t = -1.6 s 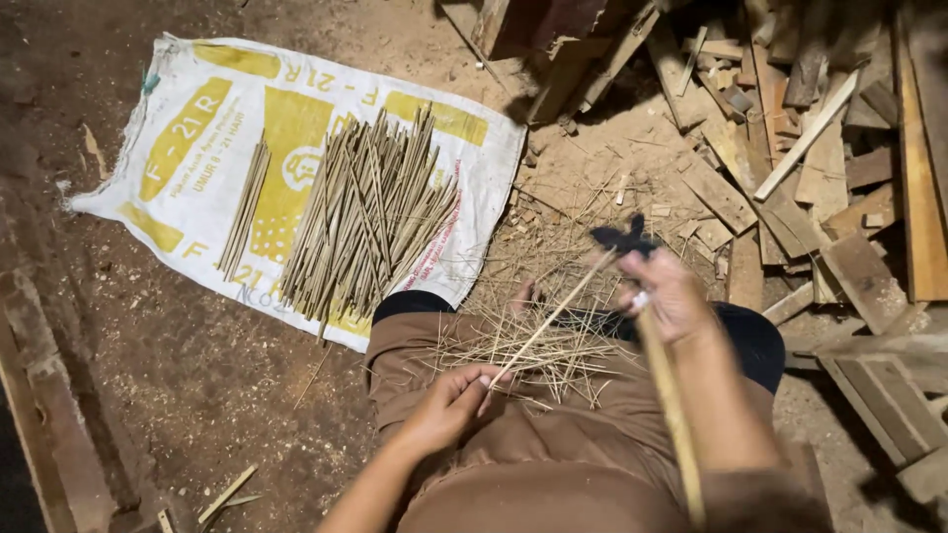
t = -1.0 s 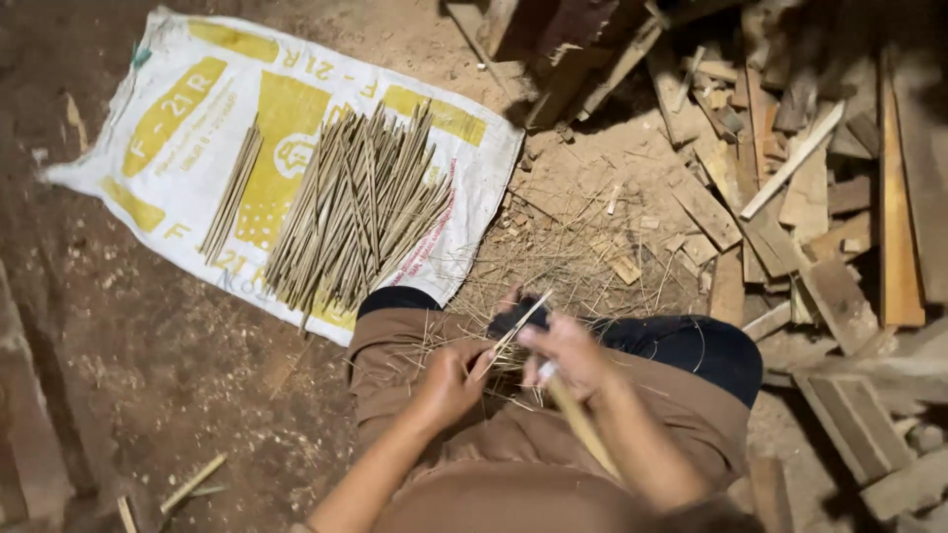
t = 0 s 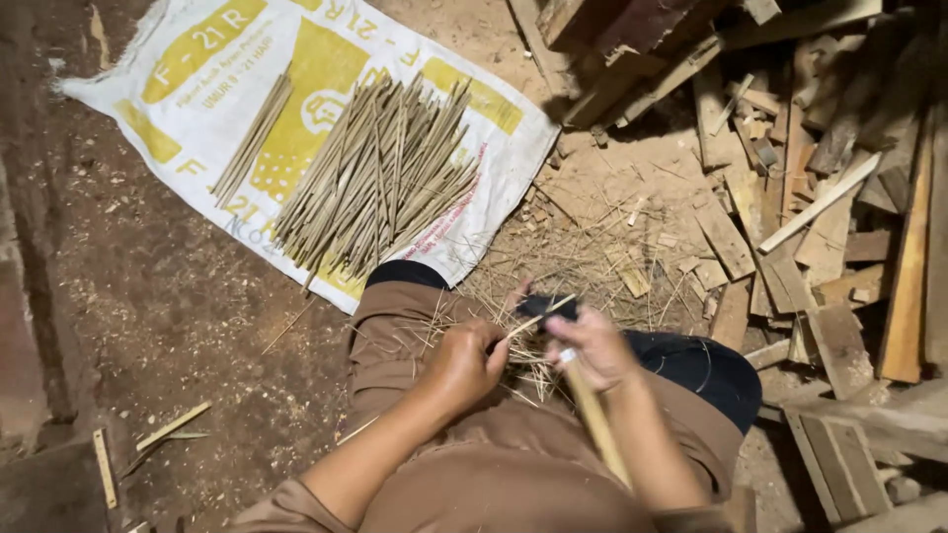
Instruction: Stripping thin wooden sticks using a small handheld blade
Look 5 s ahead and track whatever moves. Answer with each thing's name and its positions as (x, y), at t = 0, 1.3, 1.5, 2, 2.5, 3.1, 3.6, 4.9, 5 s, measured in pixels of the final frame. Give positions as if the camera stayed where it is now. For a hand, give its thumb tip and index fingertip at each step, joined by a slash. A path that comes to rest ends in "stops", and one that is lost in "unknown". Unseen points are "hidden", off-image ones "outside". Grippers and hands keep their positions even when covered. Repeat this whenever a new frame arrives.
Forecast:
knife with long wooden handle: (587, 403) (556, 417) (655, 390) (645, 395) (582, 406) (637, 366) (484, 240) (386, 172) (387, 176)
thin wooden stick: (462, 364) (571, 286) (567, 310) (558, 312) (551, 306) (492, 307) (353, 225) (251, 134) (251, 131)
left hand: (508, 348)/(505, 348) (493, 359)/(501, 362) (480, 374)/(488, 372) (470, 365)/(475, 360) (479, 353)/(482, 350) (412, 356)/(420, 353) (317, 282)/(319, 271) (229, 195)/(224, 196) (237, 194)/(228, 191)
right hand: (549, 321)/(560, 314) (519, 332)/(529, 325) (635, 269)/(635, 264) (624, 283)/(622, 278) (544, 320)/(537, 308) (624, 254)/(636, 260) (435, 170)/(437, 170) (325, 119)/(324, 120) (333, 129)/(333, 128)

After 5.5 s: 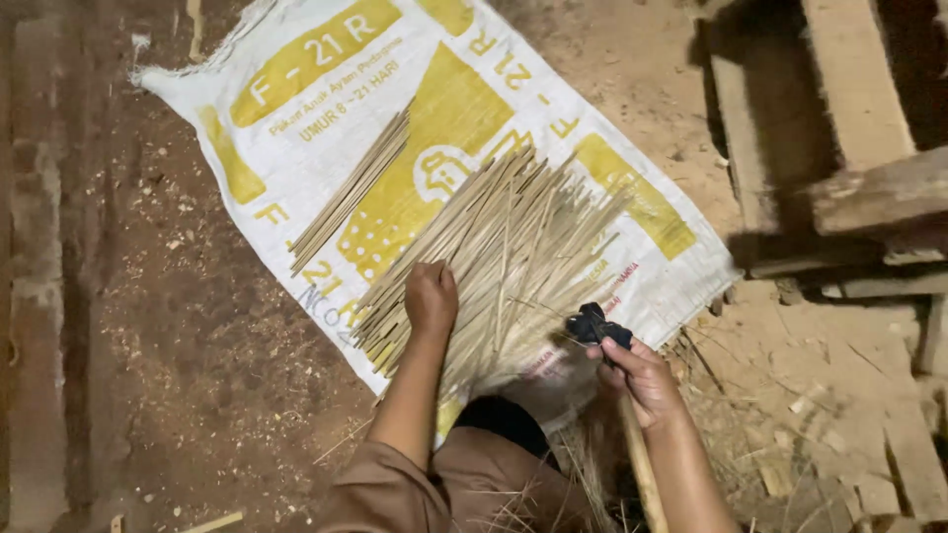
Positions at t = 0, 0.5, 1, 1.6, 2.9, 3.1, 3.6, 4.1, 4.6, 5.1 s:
knife with long wooden handle: (634, 437) outside outside outside outside outside outside outside outside outside
thin wooden stick: (471, 225) outside outside outside outside outside outside outside outside outside
left hand: (446, 270)/(443, 264) outside outside outside outside outside outside outside outside outside
right hand: (605, 343)/(603, 341) outside/(721, 530) outside outside outside outside outside outside outside outside

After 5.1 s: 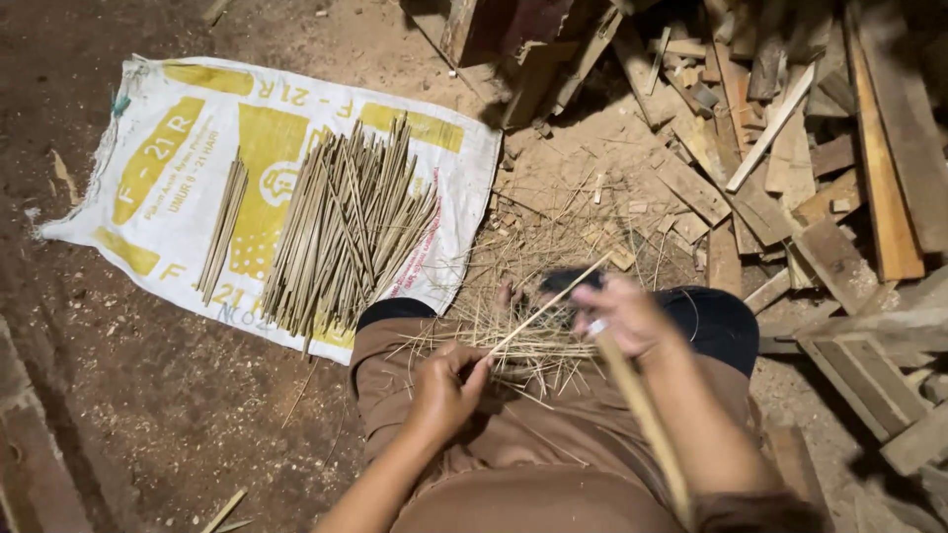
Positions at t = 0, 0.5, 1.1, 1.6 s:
knife with long wooden handle: (628, 385) (621, 383) (641, 375) (605, 391)
thin wooden stick: (547, 306) (543, 309) (533, 311) (523, 314)
left hand: (485, 362)/(487, 367) (485, 363)/(483, 370) (468, 362)/(460, 364) (466, 369)/(450, 363)
right hand: (577, 293)/(570, 286) (573, 291)/(571, 291) (603, 269)/(608, 266) (560, 304)/(574, 290)

